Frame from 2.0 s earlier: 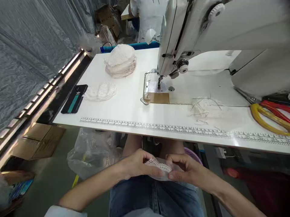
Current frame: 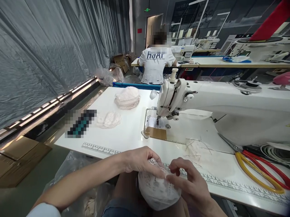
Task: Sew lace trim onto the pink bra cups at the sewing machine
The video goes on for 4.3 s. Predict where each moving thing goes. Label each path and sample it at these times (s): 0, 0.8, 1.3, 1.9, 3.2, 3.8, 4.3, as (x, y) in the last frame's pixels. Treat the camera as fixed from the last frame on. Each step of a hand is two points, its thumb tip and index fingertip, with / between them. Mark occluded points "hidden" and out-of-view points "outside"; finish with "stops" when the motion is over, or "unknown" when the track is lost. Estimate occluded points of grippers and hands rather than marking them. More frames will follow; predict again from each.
pale pink lace bra cup: (158, 187) (152, 142) (152, 132) (152, 129) (151, 125) (143, 138) (151, 190)
left hand: (171, 179)/(164, 173) (155, 127)/(157, 129) unknown
right hand: (174, 174)/(164, 178) (165, 134)/(159, 136) (167, 132)/(159, 128) (166, 130)/(160, 126) (161, 132)/(159, 129) (158, 136)/(157, 124) (158, 187)/(163, 196)

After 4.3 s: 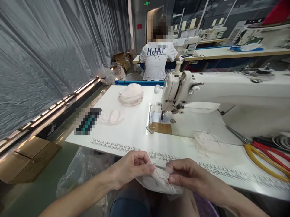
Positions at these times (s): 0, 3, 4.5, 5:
pale pink lace bra cup: (159, 180) (184, 200) (162, 200) (163, 198)
pale pink lace bra cup: (212, 146) (182, 211) outside outside
left hand: (159, 168)/(151, 169) (196, 207)/(202, 202) (169, 187)/(167, 191) (172, 192)/(177, 199)
right hand: (166, 177)/(171, 185) outside outside (171, 190)/(173, 200)

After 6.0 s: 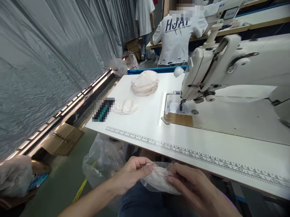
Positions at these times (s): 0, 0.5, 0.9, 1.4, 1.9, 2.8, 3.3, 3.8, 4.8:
pale pink lace bra cup: (156, 177) (157, 193) (156, 194) (158, 199) (160, 196) (161, 200) (160, 201) (145, 144) (138, 120)
pale pink lace bra cup: (163, 180) (163, 195) (162, 197) (163, 201) (165, 199) (168, 204) (171, 205) (178, 152) (189, 166)
left hand: (156, 166)/(160, 169) (154, 184)/(157, 186) (155, 205)/(160, 191) (155, 197)/(154, 193) (151, 201)/(153, 193) (164, 206)/(161, 198) (163, 199)/(162, 194) (159, 117)/(154, 129) (214, 142)/(197, 139)
right hand: (168, 174)/(172, 183) (168, 211)/(161, 182) (164, 199)/(168, 201) (169, 207)/(174, 209) (168, 203)/(175, 208) (171, 200)/(173, 205) (168, 190)/(179, 205) (210, 139)/(194, 140) (218, 167)/(199, 158)

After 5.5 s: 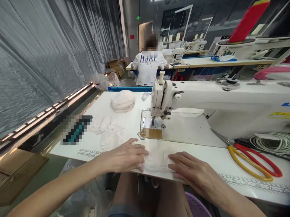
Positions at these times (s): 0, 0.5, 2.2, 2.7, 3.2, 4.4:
left hand: (144, 168)/(144, 165) (155, 170)/(157, 171) (156, 168)/(155, 169) (154, 165)/(156, 167) (153, 162)/(155, 165) (153, 166)/(154, 167)
right hand: (175, 170)/(168, 169) (170, 160)/(166, 168) (164, 177)/(160, 174) unknown

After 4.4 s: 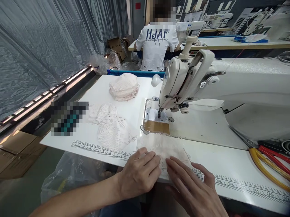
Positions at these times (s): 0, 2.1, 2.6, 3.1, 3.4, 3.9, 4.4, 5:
pale pink lace bra cup: (164, 152) (158, 113) (158, 113) (159, 114) (159, 114) (158, 114) (161, 114) (158, 114)
left hand: (158, 167)/(158, 166) (161, 131)/(162, 117) (163, 127)/(162, 117) (162, 129)/(156, 125) (161, 131)/(158, 124) (160, 131)/(154, 127) (159, 129)/(155, 128) (159, 132)/(155, 129)

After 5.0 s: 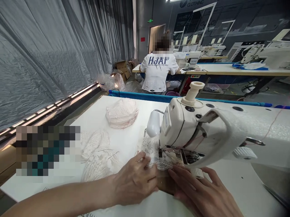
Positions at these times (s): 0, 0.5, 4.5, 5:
pale pink lace bra cup: (101, 166) (101, 166) outside outside

